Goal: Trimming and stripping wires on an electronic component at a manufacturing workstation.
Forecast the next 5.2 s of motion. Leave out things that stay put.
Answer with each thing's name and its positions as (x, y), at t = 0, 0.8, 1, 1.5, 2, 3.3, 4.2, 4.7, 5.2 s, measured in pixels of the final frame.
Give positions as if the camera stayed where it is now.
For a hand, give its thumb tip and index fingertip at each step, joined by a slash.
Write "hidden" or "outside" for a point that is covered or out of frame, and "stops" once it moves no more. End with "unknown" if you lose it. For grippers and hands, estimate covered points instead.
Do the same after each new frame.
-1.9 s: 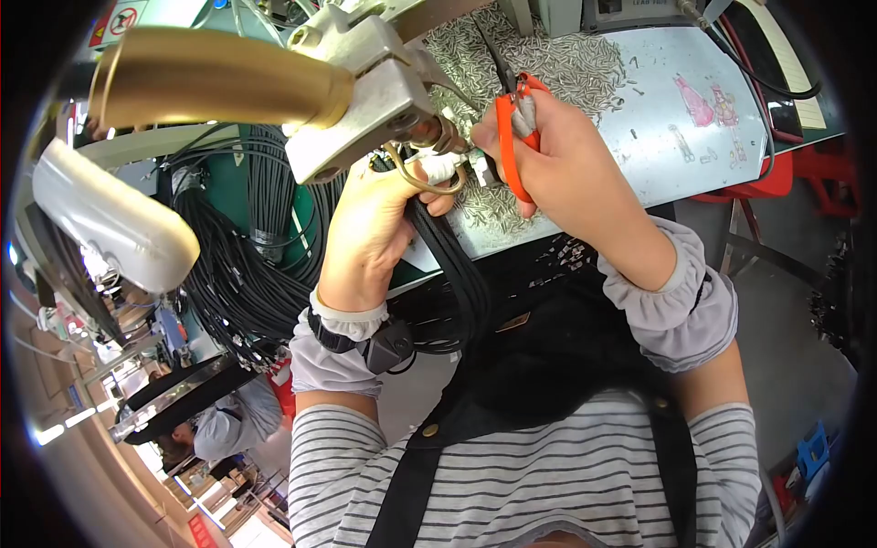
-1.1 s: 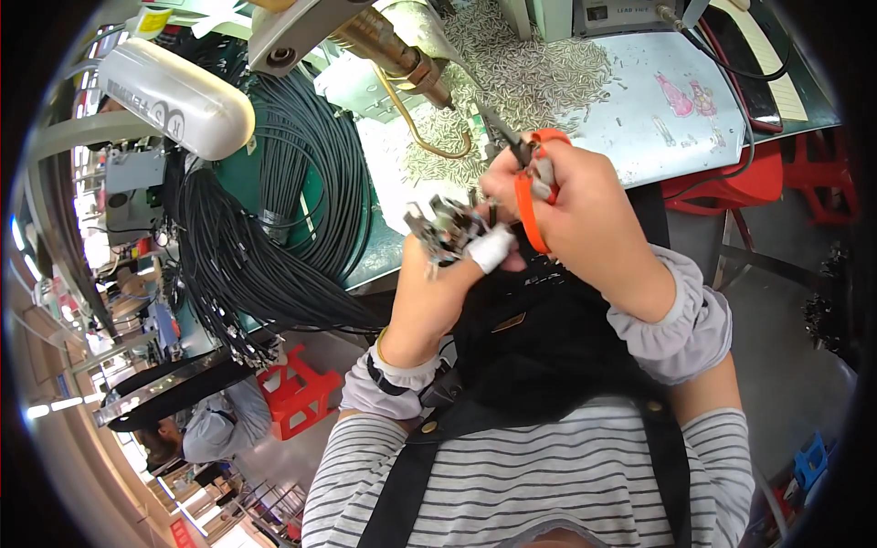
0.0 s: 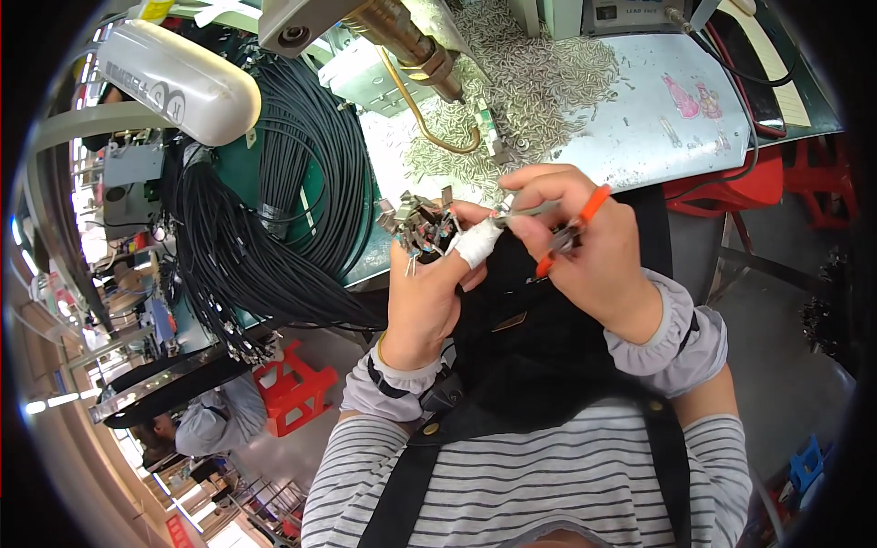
orange-handled scissors: (566, 236) (547, 122) (520, 107) (520, 110) (539, 204) (545, 290) (585, 252) (542, 257) (525, 107)
bundle of black cables with metal connectors: (421, 227) (440, 212) (436, 207) (434, 211) (453, 229) (427, 230) (417, 244) (415, 200) (441, 209)
left hand: (488, 236)/(483, 216) (455, 138)/(455, 129) (449, 136)/(452, 125) (447, 133)/(450, 132) (494, 221)/(489, 203) (482, 247)/(478, 221) (486, 247)/(476, 230) (468, 211)/(465, 193) (451, 138)/(449, 123)
right hand: (521, 225)/(537, 211) (514, 133)/(522, 140) (496, 119)/(500, 128) (497, 122)/(502, 127) (522, 185)/(534, 177) (522, 241)/(490, 225) (525, 239)/(540, 242) (511, 261)/(536, 268) (495, 118)/(502, 126)

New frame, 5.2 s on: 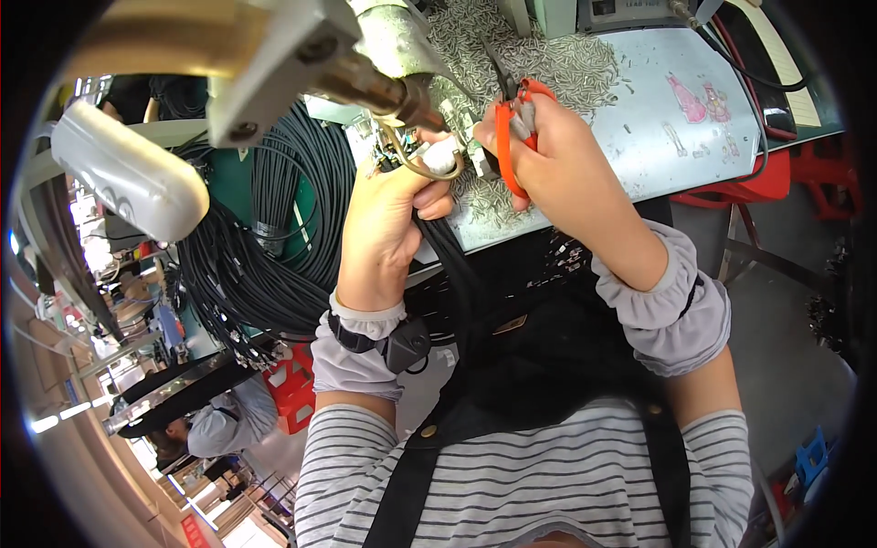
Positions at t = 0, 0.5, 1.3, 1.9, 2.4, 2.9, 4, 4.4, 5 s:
orange-handled scissors: (515, 115) (512, 119) (567, 230) (551, 316) (585, 284) (565, 303) (513, 112) (506, 121) (555, 175)
bundle of black cables with metal connectors: (430, 227) (427, 229) (441, 260) (409, 262) (421, 253) (425, 265) (433, 236) (428, 237) (392, 222)
left hand: (437, 152)/(435, 135) (433, 155)/(429, 139) (493, 264)/(505, 245) (462, 277)/(470, 247) (479, 265)/(482, 256) (494, 272)/(486, 251) (437, 154)/(439, 142) (430, 157)/(431, 146) (456, 218)/(459, 186)
right hand: (482, 129)/(491, 135) (481, 133)/(489, 137) (504, 244)/(498, 230) (521, 255)/(505, 247) (528, 257)/(517, 250) (527, 253)/(526, 246) (484, 129)/(493, 138) (481, 131)/(485, 134) (509, 170)/(514, 161)

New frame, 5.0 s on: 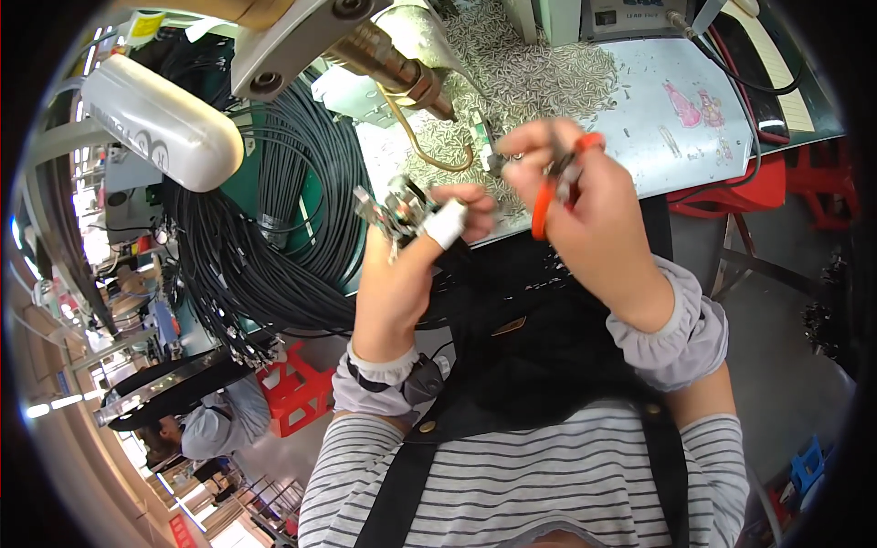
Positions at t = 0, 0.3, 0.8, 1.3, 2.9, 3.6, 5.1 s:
orange-handled scissors: (562, 173) (566, 208) (566, 292) (552, 288) (571, 186) (517, 123) (564, 304)
bundle of black cables with metal connectors: (403, 214) (430, 240) (418, 258) (449, 278) (447, 233) (437, 224) (438, 243)
left hand: (466, 212)/(468, 182) (481, 250)/(485, 221) (479, 251)/(472, 223) (490, 270)/(491, 239) (456, 159)/(452, 149) (446, 153)/(441, 139) (495, 261)/(501, 239)
right hand: (518, 166)/(523, 159) (518, 228)/(508, 214) (519, 244)/(515, 230) (531, 243)/(535, 239) (524, 193)/(533, 204) (488, 132)/(494, 136) (537, 246)/(523, 238)

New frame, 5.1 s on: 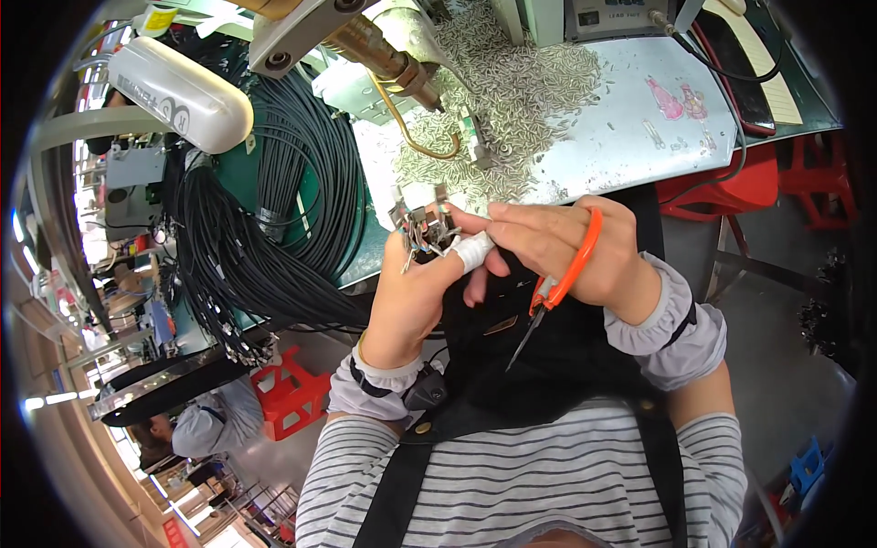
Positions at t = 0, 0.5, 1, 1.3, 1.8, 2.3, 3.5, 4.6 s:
orange-handled scissors: (551, 288) (577, 261) (565, 276) (577, 254) (587, 246) (563, 300) (548, 251) (505, 109)
bundle of black cables with metal connectors: (428, 230) (443, 243) (419, 246) (431, 246) (427, 249) (434, 257) (408, 239) (431, 217)
left hand: (483, 247)/(488, 227) (494, 255)/(488, 236) (483, 257)/(478, 241) (493, 255)/(490, 242) (488, 254)/(478, 231) (488, 263)/(480, 231) (473, 250)/(461, 227) (437, 142)/(442, 134)
right hand: (523, 233)/(509, 223) (527, 230)/(519, 208) (525, 248)/(514, 237) (526, 255)/(522, 242) (533, 231)/(530, 223) (534, 239)/(529, 221) (519, 261)/(541, 247) (473, 122)/(485, 136)

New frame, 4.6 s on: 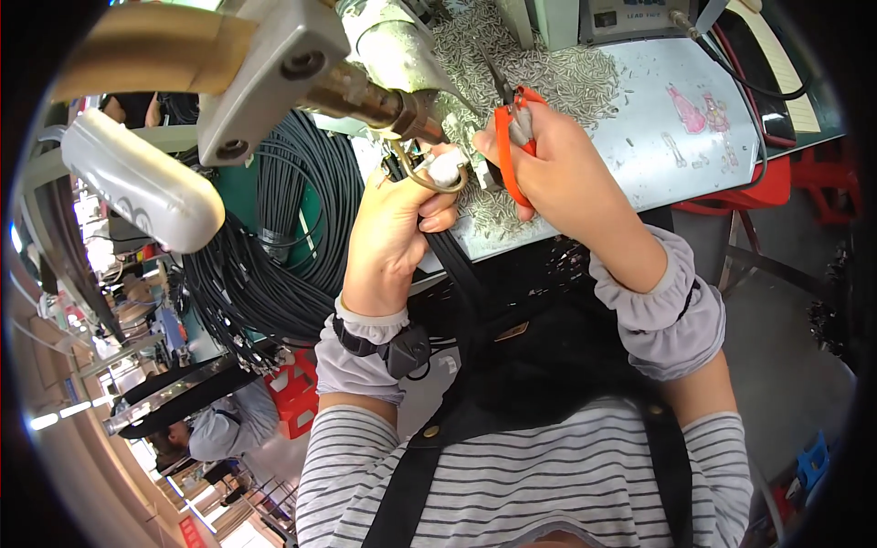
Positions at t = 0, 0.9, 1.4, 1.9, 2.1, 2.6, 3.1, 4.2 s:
orange-handled scissors: (515, 123) (556, 156) (537, 256) (568, 266) (546, 319) (577, 240) (578, 264) (528, 131)
bundle of black cables with metal connectors: (438, 241) (432, 256) (465, 284) (423, 263) (420, 276) (428, 283) (433, 275) (438, 243)
left hand: (441, 161)/(447, 150) (450, 204)/(466, 180) (500, 280)/(509, 254) (475, 267)/(475, 260) (481, 262)/(468, 258) (493, 272)/(479, 249) (498, 271)/(490, 249) (450, 160)/(447, 152)
right hand: (480, 139)/(493, 153) (507, 164)/(520, 184) (499, 251)/(497, 240) (518, 252)/(506, 233) (527, 250)/(505, 238) (520, 254)/(514, 245) (524, 255)/(521, 245) (506, 140)/(512, 155)

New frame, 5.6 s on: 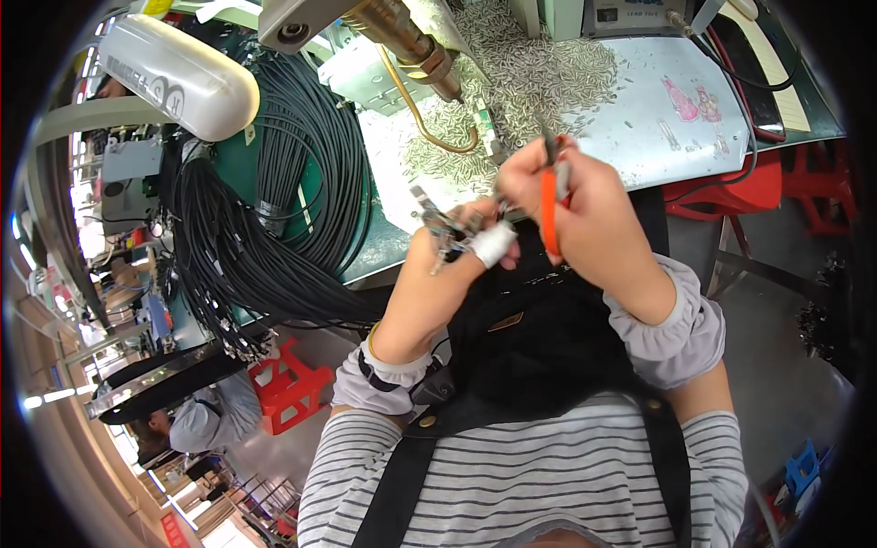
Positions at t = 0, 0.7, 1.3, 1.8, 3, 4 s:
orange-handled scissors: (554, 185) (579, 275) (554, 290) (587, 268) (523, 110) (602, 182)
bundle of black cables with metal connectors: (452, 230) (423, 232) (434, 233) (424, 232) (442, 213) (440, 214)
left hand: (502, 237)/(509, 212) (487, 240)/(489, 212) (502, 245)/(492, 229) (495, 242)/(486, 222) (452, 138)/(446, 129) (500, 218)/(506, 197)
right hand: (519, 217)/(505, 183) (533, 225)/(530, 208) (534, 234)/(528, 223) (526, 238)/(542, 219) (495, 120)/(500, 126) (559, 164)/(562, 155)

